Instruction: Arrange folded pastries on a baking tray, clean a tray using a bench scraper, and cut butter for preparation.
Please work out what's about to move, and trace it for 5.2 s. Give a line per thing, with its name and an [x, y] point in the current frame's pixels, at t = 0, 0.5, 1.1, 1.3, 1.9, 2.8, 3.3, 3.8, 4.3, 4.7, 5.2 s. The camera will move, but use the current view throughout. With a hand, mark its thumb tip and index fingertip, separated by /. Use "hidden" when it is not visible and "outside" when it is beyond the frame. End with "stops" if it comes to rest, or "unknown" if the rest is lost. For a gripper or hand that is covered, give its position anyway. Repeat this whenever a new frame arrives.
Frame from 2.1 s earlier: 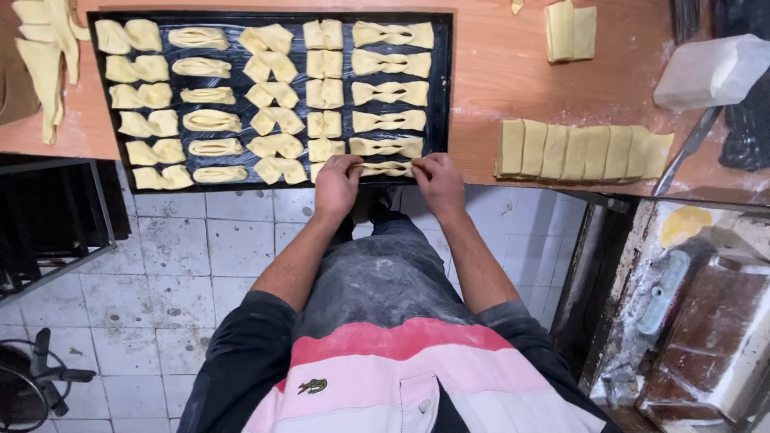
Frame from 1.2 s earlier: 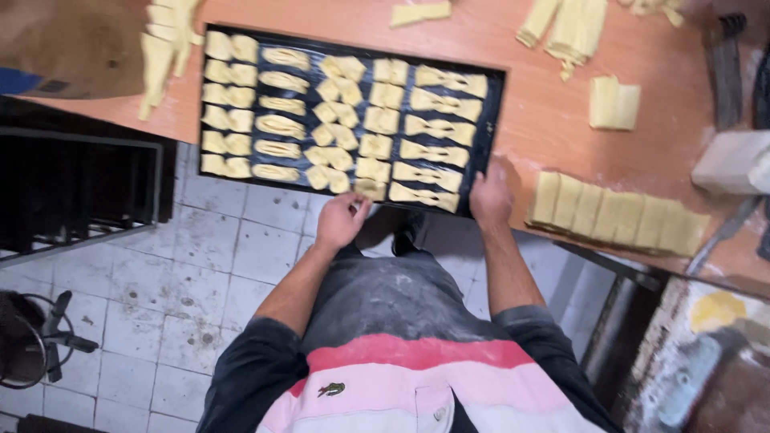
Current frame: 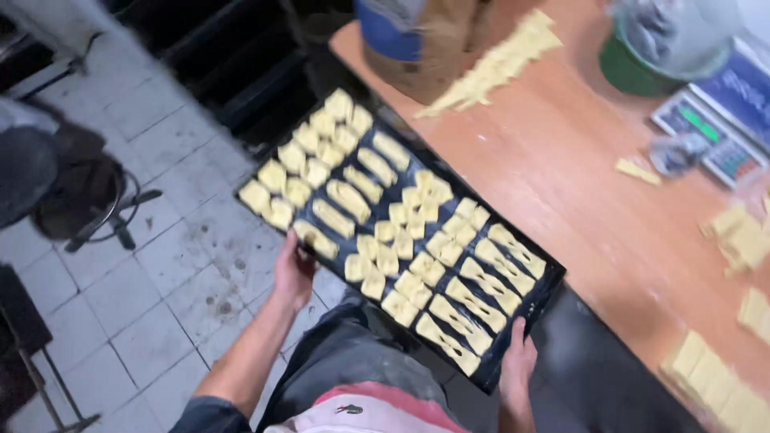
black baking tray of folded pastries: [399, 238] [341, 52] outside outside outside hidden hidden hidden hidden hidden hidden
empty black baking tray: hidden hidden hidden hidden outside [451, 260] [515, 238] [532, 215] stops
metal bench scraper: hidden hidden hidden hidden hidden hidden hidden hidden outside outside [669, 373]
twisted bow-shaped pastry: [448, 344] [269, 207] outside outside outside hidden hidden hidden hidden hidden hidden
left hand: [291, 255]/[303, 252] outside outside outside outside [374, 188]/[391, 200] [455, 201]/[465, 211] [482, 273]/[476, 267] [495, 291]/[485, 281] [534, 296]/[520, 284] [530, 215]/[526, 210]
right hand: [521, 326]/[513, 333] [463, 205]/[439, 176] [319, 31]/[309, 24] outside outside [555, 354]/[536, 364] [630, 324]/[639, 337] [624, 363]/[645, 374] outside outside [674, 378]/[676, 376]

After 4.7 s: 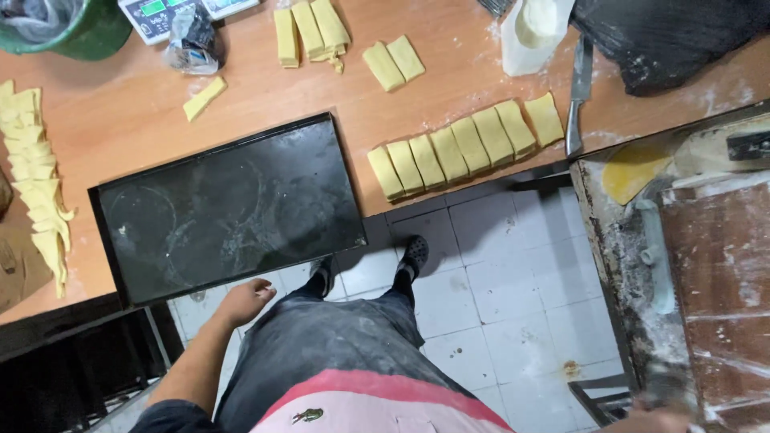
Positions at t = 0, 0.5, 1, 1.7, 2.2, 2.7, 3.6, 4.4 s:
empty black baking tray: [229, 207] [229, 207] [247, 220] [239, 219] [237, 225] [241, 219] stops
metal bench scraper: [664, 387] [375, 226] [261, 201] [172, 200] [242, 147] [184, 201] [313, 201] [180, 251]
left hand: [274, 289]/[267, 285] [170, 277]/[173, 268] [109, 241]/[90, 227] [98, 237]/[82, 224] [102, 243]/[80, 226] [101, 243]/[82, 228] [96, 244]/[82, 229] [96, 238]/[80, 222]
right hand: [619, 391]/[613, 379] [375, 231]/[384, 218] [265, 224]/[269, 217] [185, 211]/[180, 196] [248, 162]/[247, 148] [191, 213]/[190, 200] [314, 223]/[320, 207] [199, 257]/[200, 242]

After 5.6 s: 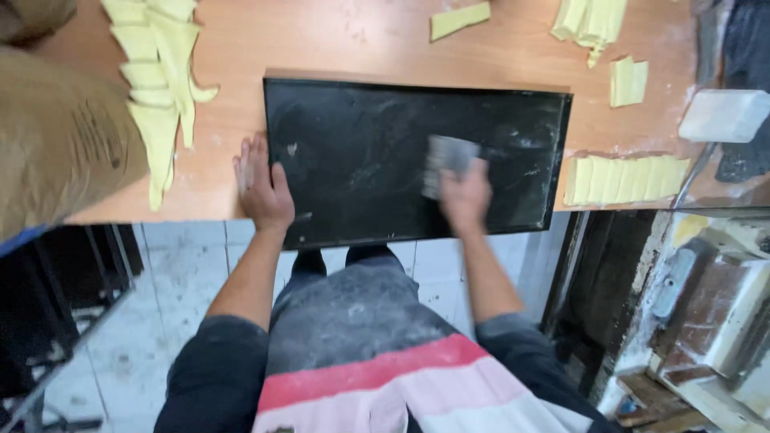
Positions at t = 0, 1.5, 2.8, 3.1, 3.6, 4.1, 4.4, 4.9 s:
empty black baking tray: [413, 162] [398, 155] [418, 162] [423, 161] [423, 161] [418, 167] [412, 158] [399, 155]
metal bench scraper: [449, 165] [301, 230] [543, 336] [633, 340] hidden hidden hidden hidden
blue and white butter wrapper: outside outside outside outside outside outside outside [519, 99]
left hand: [276, 158]/[260, 131] [261, 165]/[261, 141] [274, 174]/[259, 164] [295, 254]/[267, 243] [352, 266]/[323, 244] [299, 130]/[256, 96] [279, 119]/[244, 84] [274, 109]/[248, 76]
right hand: [448, 172]/[465, 162] [316, 236]/[309, 221] [546, 355]/[542, 348] [631, 355]/[630, 348] [574, 230]/[566, 220] outside outside [499, 108]/[506, 80]

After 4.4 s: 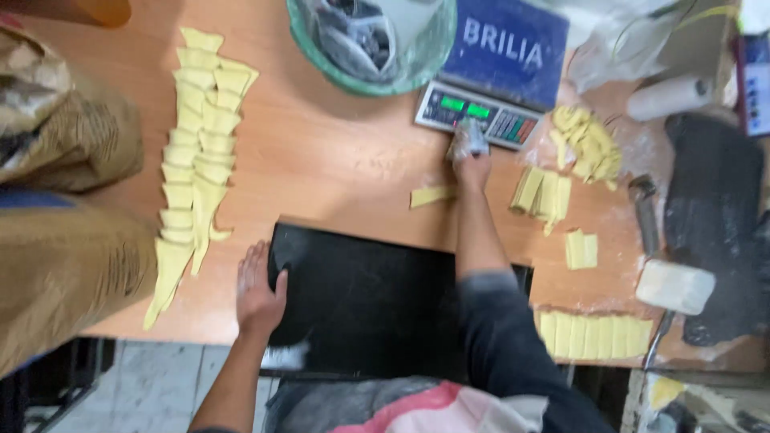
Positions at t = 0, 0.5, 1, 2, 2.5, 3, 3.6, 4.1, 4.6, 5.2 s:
empty black baking tray: [395, 307] [385, 302] [391, 296] [383, 295] [391, 289] [387, 290] [385, 290] [387, 300] [387, 295] [374, 297]
blue and white butter wrapper: [469, 140] [483, 278] [454, 258] [288, 339] [515, 354] [435, 308] [432, 334] [462, 331] [420, 275] [321, 269]
left hand: [284, 272]/[262, 244] [282, 263]/[267, 237] [288, 262]/[263, 235] [268, 271]/[259, 245] [292, 263]/[274, 236] [283, 265]/[267, 233] [279, 262]/[270, 230] [281, 267]/[270, 236] stops
right hand: [461, 140]/[465, 137] [467, 283]/[474, 260] [473, 264]/[465, 254] [290, 360]/[296, 349] [536, 358]/[535, 347] [422, 309]/[430, 297] [483, 316]/[483, 322] [459, 318]/[455, 314] [404, 266]/[405, 271] [304, 282]/[311, 262]

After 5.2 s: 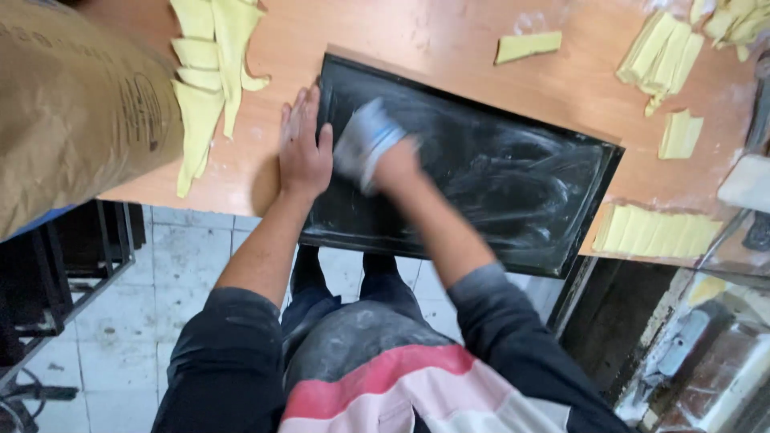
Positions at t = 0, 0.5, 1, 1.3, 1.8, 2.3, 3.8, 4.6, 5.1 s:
empty black baking tray: [455, 168] [460, 169] [448, 177] [439, 181] [433, 178] [418, 181] [455, 166] stops
blue and white butter wrapper: [367, 143] [348, 180] [434, 144] [406, 159] [495, 174] outside stops
rectangular dough piece: [617, 229] [617, 229] [617, 229] [617, 229] [617, 229] [617, 229] [672, 232] [604, 225] [601, 189]
left hand: [327, 127]/[314, 88] [322, 125]/[317, 92] [318, 124]/[312, 89] [327, 119]/[327, 90] [334, 113]/[325, 78] [331, 126]/[321, 91] [714, 276]/[754, 259] [626, 226]/[612, 224] [615, 195]/[615, 179]
right hand: [351, 156]/[358, 133] [331, 183]/[320, 160] [422, 138]/[430, 115] [413, 146]/[413, 128] [495, 171]/[499, 149] [523, 57]/[528, 9] [723, 241]/[717, 226] [660, 239]/[675, 223] [638, 202]/[639, 188]

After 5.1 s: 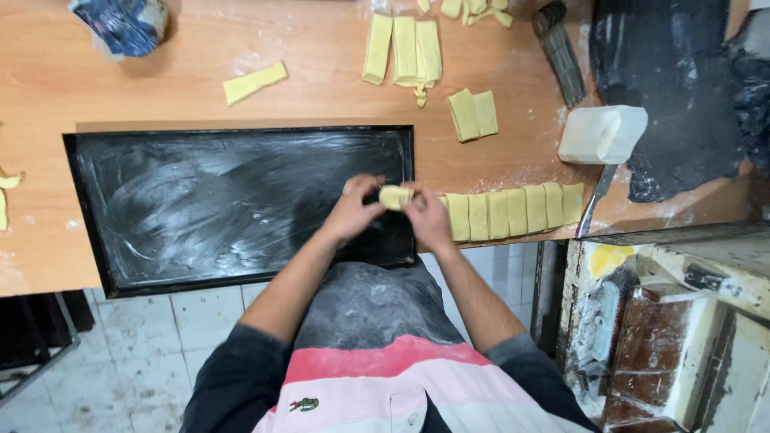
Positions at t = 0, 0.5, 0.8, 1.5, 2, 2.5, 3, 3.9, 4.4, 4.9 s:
rectangular dough piece: [395, 196] [392, 145] stops
rectangular dough piece: [463, 115] [463, 115] [465, 115] [471, 159] [421, 218] [363, 228] [392, 183] [393, 169] stops
rectangular dough piece: hidden hidden hidden [463, 124] [463, 124] [463, 124] [463, 124] [461, 118] [440, 173] [395, 235]
left hand: [383, 202]/[384, 186] [394, 143]/[383, 135] [396, 142]/[374, 136] [401, 211]/[388, 186] [407, 243]/[411, 222] [357, 225]/[364, 224] [392, 187]/[388, 171] [387, 177]/[371, 166] [442, 194]/[442, 163] [395, 239]/[391, 240]
right hand: [401, 205]/[403, 190] [408, 142]/[421, 130] [475, 116]/[477, 109] [477, 144]/[479, 131] [424, 221]/[419, 205] [366, 247]/[363, 227] [394, 185]/[403, 166] [464, 148]/[470, 130] [463, 149]/[449, 137] [407, 239]/[410, 224]

